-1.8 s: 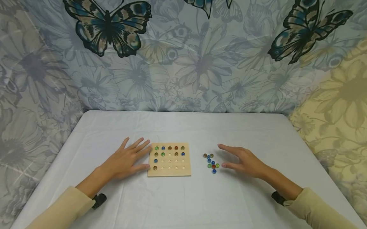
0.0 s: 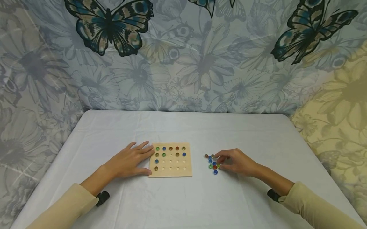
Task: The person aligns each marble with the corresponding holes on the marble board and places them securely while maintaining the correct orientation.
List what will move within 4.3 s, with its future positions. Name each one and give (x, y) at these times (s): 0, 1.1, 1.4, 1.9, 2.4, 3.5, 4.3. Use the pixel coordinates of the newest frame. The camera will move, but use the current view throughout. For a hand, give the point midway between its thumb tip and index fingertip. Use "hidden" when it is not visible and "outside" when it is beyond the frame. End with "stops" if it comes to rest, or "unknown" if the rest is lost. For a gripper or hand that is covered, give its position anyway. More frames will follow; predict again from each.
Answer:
yellow-green glass marble: (219, 166) (197, 161) (189, 162) (186, 161) stops
right hand: (222, 164) (200, 159) (192, 161) (189, 161) (189, 160) (217, 155) (217, 156)

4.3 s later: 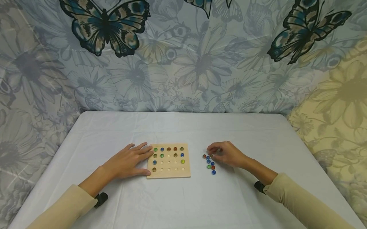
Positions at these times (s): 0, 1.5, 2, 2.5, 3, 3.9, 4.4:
olive-brown glass marble: (210, 156) (185, 165) (183, 168) stops
right hand: (215, 156) (189, 162) (186, 166) (188, 163) (203, 162) (217, 172) (217, 172)

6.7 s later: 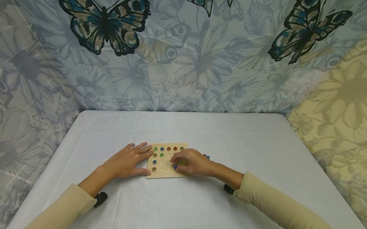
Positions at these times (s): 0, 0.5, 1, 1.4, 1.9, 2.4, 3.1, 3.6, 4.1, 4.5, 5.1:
blue glass marble: (213, 163) (213, 163) (213, 163) (213, 163) (213, 163) (212, 162) (212, 161) (206, 159) (194, 157) (183, 158) (176, 160)
right hand: (178, 167) (179, 166) (200, 155) (210, 155) (216, 158) (216, 161) (216, 161) (210, 158) (197, 156) (187, 157) (179, 158)

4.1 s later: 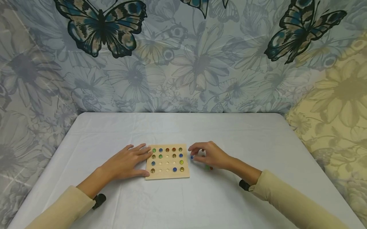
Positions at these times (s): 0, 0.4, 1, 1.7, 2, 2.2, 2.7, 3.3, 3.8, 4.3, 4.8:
blue glass marble: (192, 157) (182, 158) (174, 160) stops
red glass marble: (211, 168) (211, 168) (211, 168) (211, 168) (211, 168) (211, 168) (211, 168) (211, 168) (211, 168) (211, 166) (204, 163)
right hand: (196, 156) (185, 157) (177, 159) (177, 159) (182, 155) (188, 154) (204, 159) (213, 165) (215, 167) (214, 165) (208, 163)

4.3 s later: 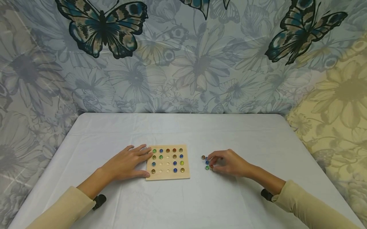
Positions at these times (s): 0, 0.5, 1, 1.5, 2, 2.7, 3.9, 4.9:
red glass marble: (211, 167) (205, 164) (193, 164) (177, 166) (170, 168) (168, 170) stops
right hand: (215, 165) (209, 164) (196, 163) (180, 167) (173, 168) (170, 169) (199, 153) (211, 157)

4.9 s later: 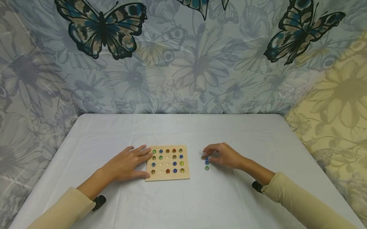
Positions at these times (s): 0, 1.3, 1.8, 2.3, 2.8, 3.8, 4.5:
light blue glass marble: (207, 158) (205, 154) (196, 153) (183, 156) (172, 159) (168, 164) (168, 164)
right hand: (211, 158) (209, 154) (199, 152) (186, 155) (175, 159) (171, 161) (196, 152)

